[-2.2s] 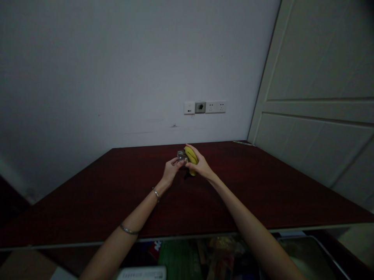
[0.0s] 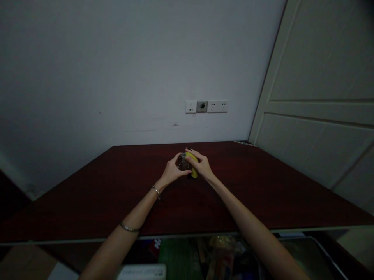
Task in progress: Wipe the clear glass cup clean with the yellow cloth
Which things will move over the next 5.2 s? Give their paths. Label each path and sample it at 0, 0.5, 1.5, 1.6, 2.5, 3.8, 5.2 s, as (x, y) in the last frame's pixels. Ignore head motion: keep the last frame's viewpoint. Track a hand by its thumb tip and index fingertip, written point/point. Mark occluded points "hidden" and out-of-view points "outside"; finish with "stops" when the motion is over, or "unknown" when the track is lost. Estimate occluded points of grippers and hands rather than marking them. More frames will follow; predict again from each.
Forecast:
left hand: (191, 172)/(185, 154) (191, 175)/(187, 154) (191, 170)/(188, 157) (191, 170)/(188, 157) (192, 168)/(190, 161) (191, 167)/(189, 160) (191, 171)/(187, 156)

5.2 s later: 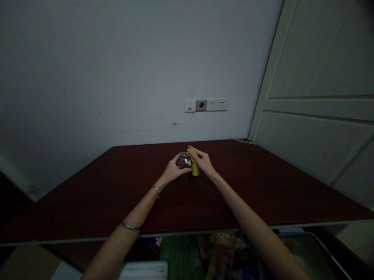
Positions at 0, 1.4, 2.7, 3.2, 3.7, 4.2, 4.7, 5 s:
right hand: (190, 152)/(188, 147) (185, 161)/(183, 154) (186, 160)/(183, 153) (186, 161)/(182, 154) (187, 160)/(184, 153) (188, 157)/(185, 151) (186, 160)/(183, 153) (184, 162)/(181, 155)

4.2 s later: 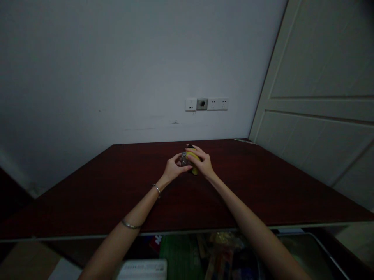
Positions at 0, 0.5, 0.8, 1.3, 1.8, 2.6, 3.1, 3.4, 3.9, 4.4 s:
left hand: (191, 167)/(187, 154) (190, 168)/(185, 155) (188, 165)/(185, 155) (188, 166)/(187, 156) (188, 162)/(186, 154) (190, 164)/(186, 153) (185, 157)/(186, 157) (184, 157)/(186, 157) (188, 168)/(182, 149) (188, 170)/(185, 152)
right hand: (189, 156)/(186, 150) (186, 159)/(184, 152) (184, 161)/(181, 154) (185, 163)/(181, 155) (190, 156)/(186, 148) (190, 153)/(188, 146) (186, 166)/(186, 144) (182, 170)/(187, 144) (185, 160)/(190, 143) (185, 161)/(187, 144)

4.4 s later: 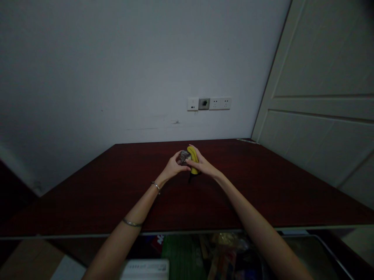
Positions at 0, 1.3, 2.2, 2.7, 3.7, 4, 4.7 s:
left hand: (191, 169)/(187, 152) (196, 171)/(192, 155) (194, 169)/(191, 156) (194, 169)/(191, 156) (193, 166)/(190, 156) (192, 166)/(190, 156) (185, 156)/(188, 162)
right hand: (187, 161)/(190, 144) (191, 154)/(187, 150) (188, 161)/(183, 155) (188, 159)/(185, 152) (193, 153)/(190, 147) (191, 156)/(187, 149) (185, 168)/(188, 146)

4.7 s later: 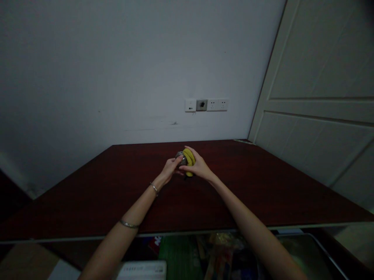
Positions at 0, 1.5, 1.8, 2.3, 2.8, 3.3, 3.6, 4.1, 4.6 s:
clear glass cup: (182, 159) (184, 163) (183, 163) (187, 165) (185, 164) (186, 163) (182, 161) (182, 159) (182, 157)
left hand: (182, 156)/(185, 163) (191, 172)/(184, 153) (191, 171)/(185, 154) (193, 175)/(188, 156) (191, 172)/(187, 156) (192, 171)/(186, 155) (190, 168)/(185, 156) (190, 168)/(185, 155) (187, 161)/(183, 155)
right hand: (182, 169)/(185, 147) (189, 155)/(185, 150) (186, 158)/(183, 153) (189, 154)/(185, 152) (187, 156)/(184, 152) (190, 152)/(186, 149) (187, 157)/(184, 151) stops

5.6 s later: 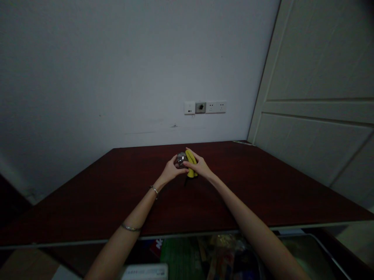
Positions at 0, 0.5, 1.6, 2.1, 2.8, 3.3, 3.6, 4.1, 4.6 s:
right hand: (185, 163)/(186, 148) (186, 162)/(182, 155) (186, 163)/(184, 151) (186, 161)/(184, 152) (184, 164)/(183, 151) (191, 155)/(187, 149) (191, 155)/(187, 149) (186, 162)/(182, 150) (185, 162)/(182, 152)

